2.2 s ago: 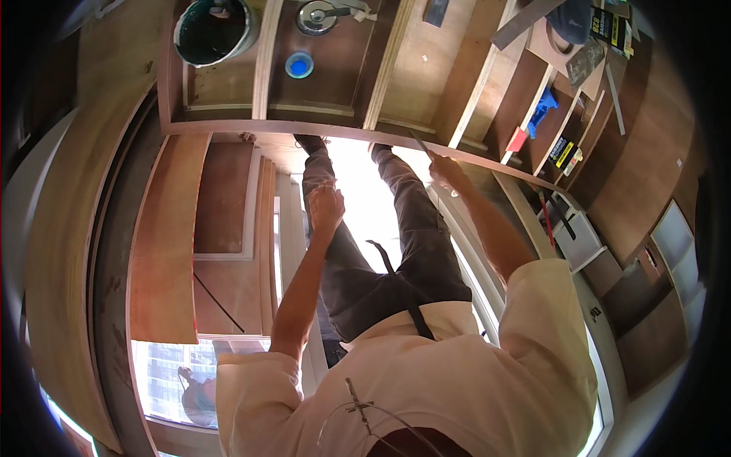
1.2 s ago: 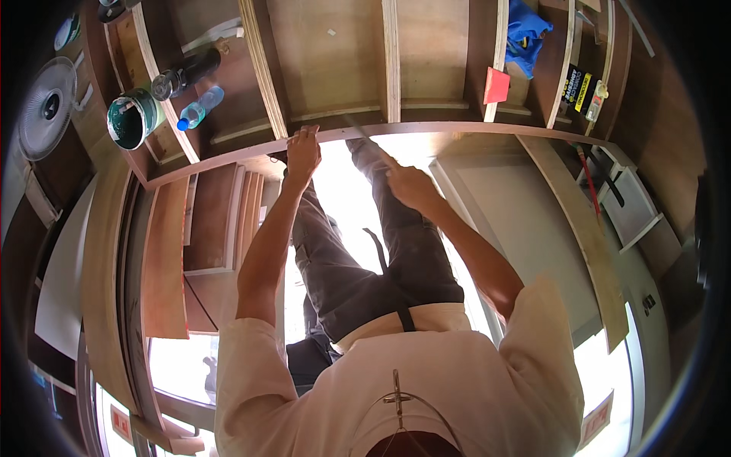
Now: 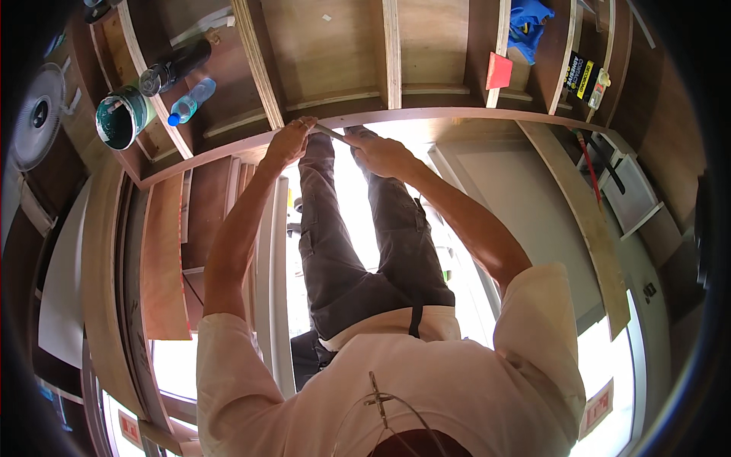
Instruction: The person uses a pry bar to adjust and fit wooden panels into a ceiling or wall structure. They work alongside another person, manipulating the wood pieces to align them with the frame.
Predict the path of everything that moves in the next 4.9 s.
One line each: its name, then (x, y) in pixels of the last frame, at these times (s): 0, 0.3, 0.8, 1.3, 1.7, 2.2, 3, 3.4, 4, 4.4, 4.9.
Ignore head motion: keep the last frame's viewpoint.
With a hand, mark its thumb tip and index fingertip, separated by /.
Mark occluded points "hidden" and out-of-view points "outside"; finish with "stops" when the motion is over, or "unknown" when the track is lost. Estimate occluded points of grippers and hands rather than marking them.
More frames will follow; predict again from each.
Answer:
flat metal file with handle: (335, 135) (337, 127) (343, 121) (359, 118) (371, 114) (391, 112) (349, 123) (349, 133) (373, 141) (271, 151) (233, 156)
left hand: (305, 134)/(315, 117) (317, 135)/(317, 116) (324, 130)/(321, 115) (341, 128)/(335, 109) (352, 123)/(349, 104) (358, 132)/(362, 112) (293, 148)/(293, 134) (269, 144)/(267, 132) (258, 146)/(263, 136) (229, 149)/(234, 138) (213, 145)/(213, 132)
right hand: (360, 151)/(347, 136) (363, 148)/(352, 132) (371, 142)/(360, 127) (385, 138)/(374, 121) (396, 136)/(386, 121) (412, 137)/(405, 119) (364, 157)/(359, 134) (361, 160)/(362, 140) (395, 178)/(393, 153) (302, 187)/(296, 160) (260, 176)/(258, 164)

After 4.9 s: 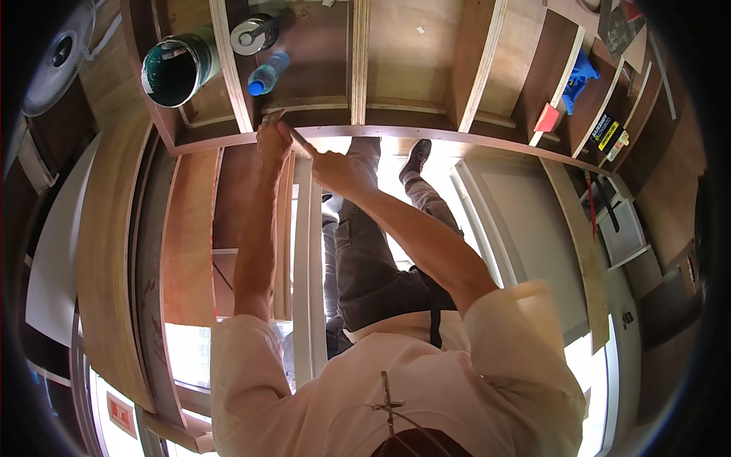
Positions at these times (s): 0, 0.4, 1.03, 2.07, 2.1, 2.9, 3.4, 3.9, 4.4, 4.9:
flat metal file with handle: (300, 139) (299, 144) (527, 188) (483, 133) (488, 131) (504, 151) (502, 160) (489, 141) (515, 159) (513, 164)
left hand: (279, 124)/(280, 110) (270, 130)/(269, 116) (474, 152)/(483, 134) (454, 163)/(451, 156) (454, 160)/(452, 151) (462, 141)/(465, 129) (453, 134)/(453, 126) (445, 154)/(447, 143) (466, 138)/(467, 128) (466, 126)/(464, 124)
right hand: (328, 166)/(326, 154) (323, 171)/(318, 147) (527, 221)/(531, 202) (493, 162)/(492, 149) (496, 163)/(495, 149) (502, 179)/(507, 164) (503, 184)/(506, 169) (496, 171)/(494, 155) (521, 189)/(521, 173) (520, 194)/(520, 177)

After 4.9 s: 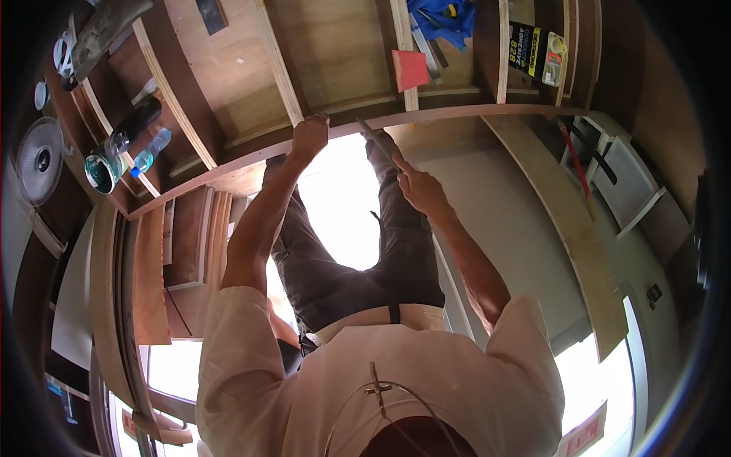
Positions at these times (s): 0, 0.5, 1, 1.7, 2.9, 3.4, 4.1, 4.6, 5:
flat metal file with handle: (380, 145) (466, 145) (475, 139) (478, 184) (545, 155) (555, 139) (529, 116) (514, 110) (523, 108)
left hand: (325, 125)/(324, 123) (389, 134)/(392, 122) (427, 128)/(428, 117) (381, 139)/(384, 131) (501, 121)/(505, 103) (499, 116)/(498, 104) (525, 123)/(527, 129) (514, 116)/(520, 123) (518, 115)/(523, 120)
right hand: (402, 178)/(401, 157) (470, 184)/(473, 165) (480, 175)/(484, 157) (476, 205)/(480, 194) (539, 179)/(541, 170) (558, 166)/(557, 153) (548, 149)/(541, 134) (530, 138)/(526, 126) (542, 132)/(535, 128)

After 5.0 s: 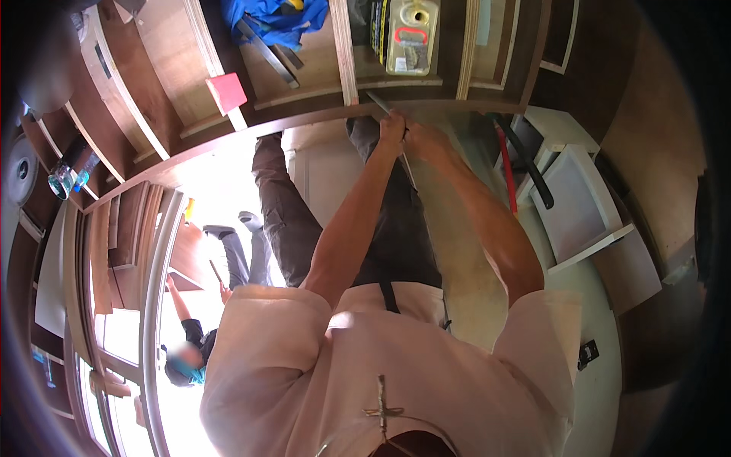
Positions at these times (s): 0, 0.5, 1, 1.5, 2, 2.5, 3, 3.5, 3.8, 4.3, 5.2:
flat metal file with handle: (383, 107) (386, 114) (411, 106) (454, 110) (395, 118) (403, 124) (363, 126) (364, 134) (486, 147) (486, 111) (503, 127)
left hand: (395, 115)/(405, 120) (400, 118)/(409, 122) (421, 115)/(434, 124) (421, 124)/(414, 113) (368, 131)/(368, 118) (305, 150)/(300, 135) (328, 135)/(328, 122) (283, 156)/(285, 145) (293, 149)/(294, 138) (337, 149)/(337, 138) (382, 143)/(380, 130)
right hand: (408, 138)/(403, 131) (415, 145)/(412, 134) (437, 132)/(432, 123) (470, 138)/(465, 120) (418, 145)/(413, 125) (417, 147)/(419, 133) (381, 155)/(383, 133) (392, 167)/(392, 145) (489, 180)/(493, 164) (495, 137)/(494, 123) (502, 157)/(510, 141)

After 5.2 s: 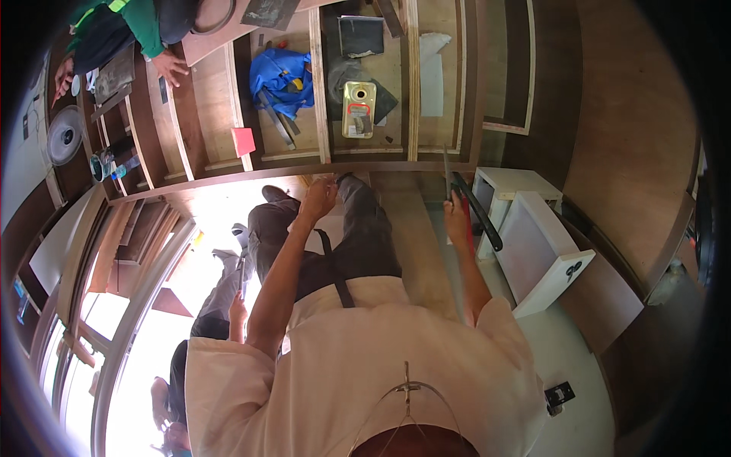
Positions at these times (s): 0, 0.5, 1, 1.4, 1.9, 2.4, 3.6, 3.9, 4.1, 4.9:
flat metal file with handle: (447, 177) (404, 201) (378, 214) (410, 222) hidden hidden hidden hidden hidden hidden
left hand: (335, 185)/(336, 177) (320, 190)/(323, 182) (247, 222)/(248, 212) (245, 238)/(248, 230) (252, 230)/(248, 222) (256, 248)/(258, 241) (187, 199)/(191, 198) (168, 191)/(166, 189) (164, 186)/(163, 187) (163, 185)/(164, 182)
right hand: (446, 202)/(456, 189) (411, 227)/(403, 215) (379, 244)/(388, 226) (408, 244)/(415, 231) (395, 232)/(403, 218) (412, 203)/(416, 192) (340, 228)/(353, 206) (325, 258)/(342, 238) (322, 262)/(339, 242) (319, 265)/(336, 248)

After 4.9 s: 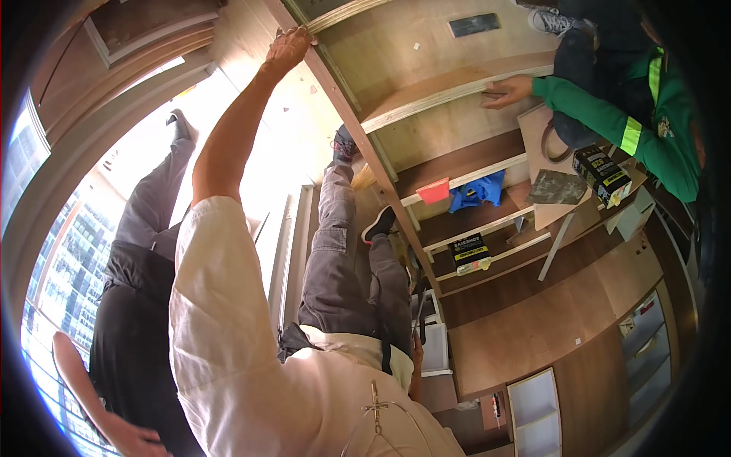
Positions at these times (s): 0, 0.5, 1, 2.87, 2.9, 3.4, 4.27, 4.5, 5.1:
flat metal file with handle: hidden hidden hidden (338, 100) (343, 94) (339, 98) (336, 103) (344, 111) (357, 135)
left hand: (307, 41)/(310, 38) (301, 36)/(303, 34) (323, 103)/(334, 89) (309, 50)/(280, 12) stops
right hand: (409, 338)/(417, 330) (405, 338)/(412, 331) (406, 337)/(413, 330) (338, 122)/(344, 104) (340, 121)/(346, 104) (339, 127)/(347, 107) (340, 133)/(347, 116) (344, 140)/(351, 125) (355, 160)/(363, 147)

